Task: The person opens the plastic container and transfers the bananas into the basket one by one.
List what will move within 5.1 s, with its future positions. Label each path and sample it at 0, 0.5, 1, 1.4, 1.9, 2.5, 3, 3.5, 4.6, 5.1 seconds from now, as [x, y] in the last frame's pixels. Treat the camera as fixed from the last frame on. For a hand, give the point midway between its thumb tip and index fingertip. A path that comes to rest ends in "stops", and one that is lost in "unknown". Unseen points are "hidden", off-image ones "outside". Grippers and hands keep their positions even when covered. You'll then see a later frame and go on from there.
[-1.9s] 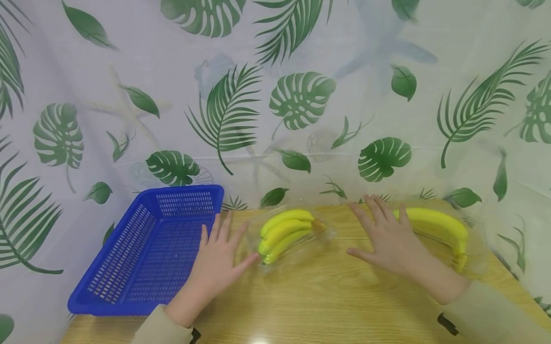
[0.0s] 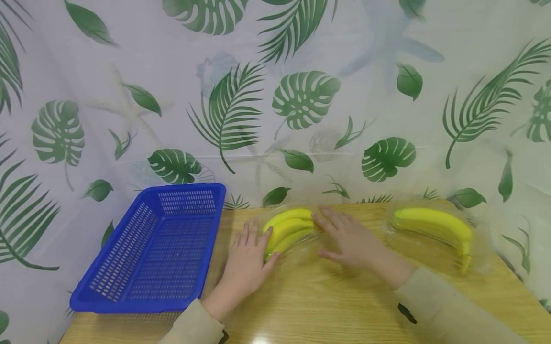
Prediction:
clear plastic clamshell container of bananas: [291, 235] [292, 235] [296, 236] [298, 237] [301, 239] [304, 242] [308, 246] stops
right hand: [321, 227] [322, 230] [327, 235] [331, 239] [336, 245] [340, 252] [343, 258] [345, 263] [349, 264] [344, 259]

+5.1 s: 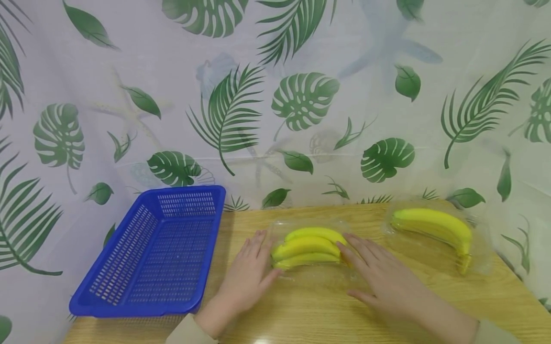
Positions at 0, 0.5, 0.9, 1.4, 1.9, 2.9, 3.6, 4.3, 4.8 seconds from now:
left hand: [285, 244] [273, 241] [267, 241] [265, 245] [266, 251] [272, 257] [273, 259] [275, 260] [277, 262]
right hand: [344, 260] [331, 257] [320, 255] [310, 254] [301, 254] [280, 256] stops

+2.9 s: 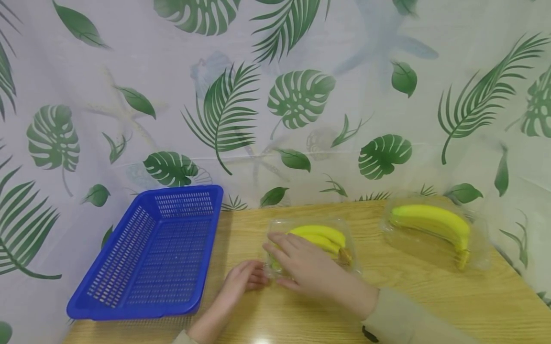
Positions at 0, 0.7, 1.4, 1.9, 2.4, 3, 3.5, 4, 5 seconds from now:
left hand: [271, 256] [272, 258] [274, 259] [276, 261] [279, 263] stops

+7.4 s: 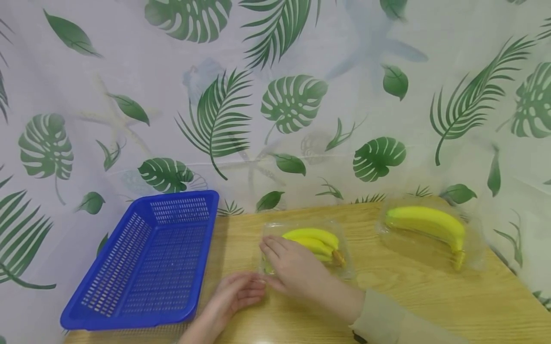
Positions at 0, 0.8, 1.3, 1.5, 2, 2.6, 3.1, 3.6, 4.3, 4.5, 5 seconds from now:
left hand: [269, 266] [280, 277] [286, 280] [291, 282] [306, 285] [315, 285] [321, 285] [329, 280] [336, 276] [336, 273] [339, 272]
right hand: [270, 253] [290, 252] [305, 247] [312, 245] [328, 242] [340, 242] [351, 249] [348, 252] stops

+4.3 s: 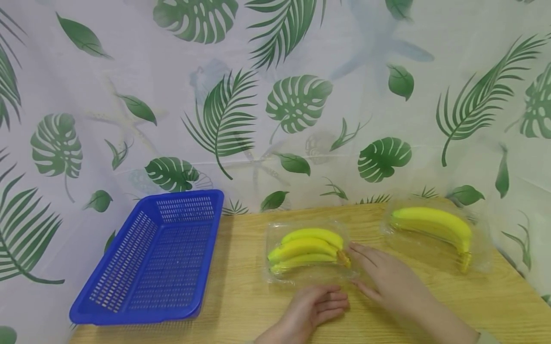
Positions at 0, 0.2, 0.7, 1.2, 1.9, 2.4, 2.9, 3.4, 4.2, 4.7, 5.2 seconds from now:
left hand: [340, 277] [340, 273] [343, 272] [344, 272] [347, 271] stops

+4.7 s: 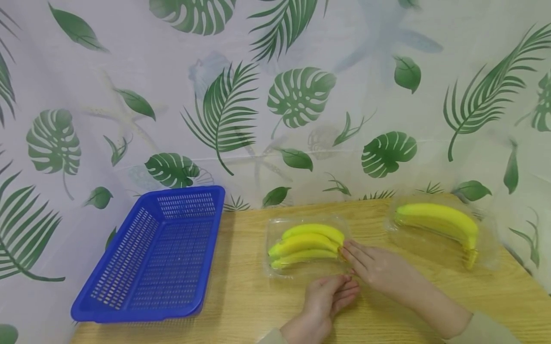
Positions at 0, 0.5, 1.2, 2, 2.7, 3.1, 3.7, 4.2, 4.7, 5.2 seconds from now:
right hand: [354, 248] [349, 254] [349, 251] [350, 240] [346, 226] [347, 220] [348, 211] [349, 199] [348, 193] [347, 186]

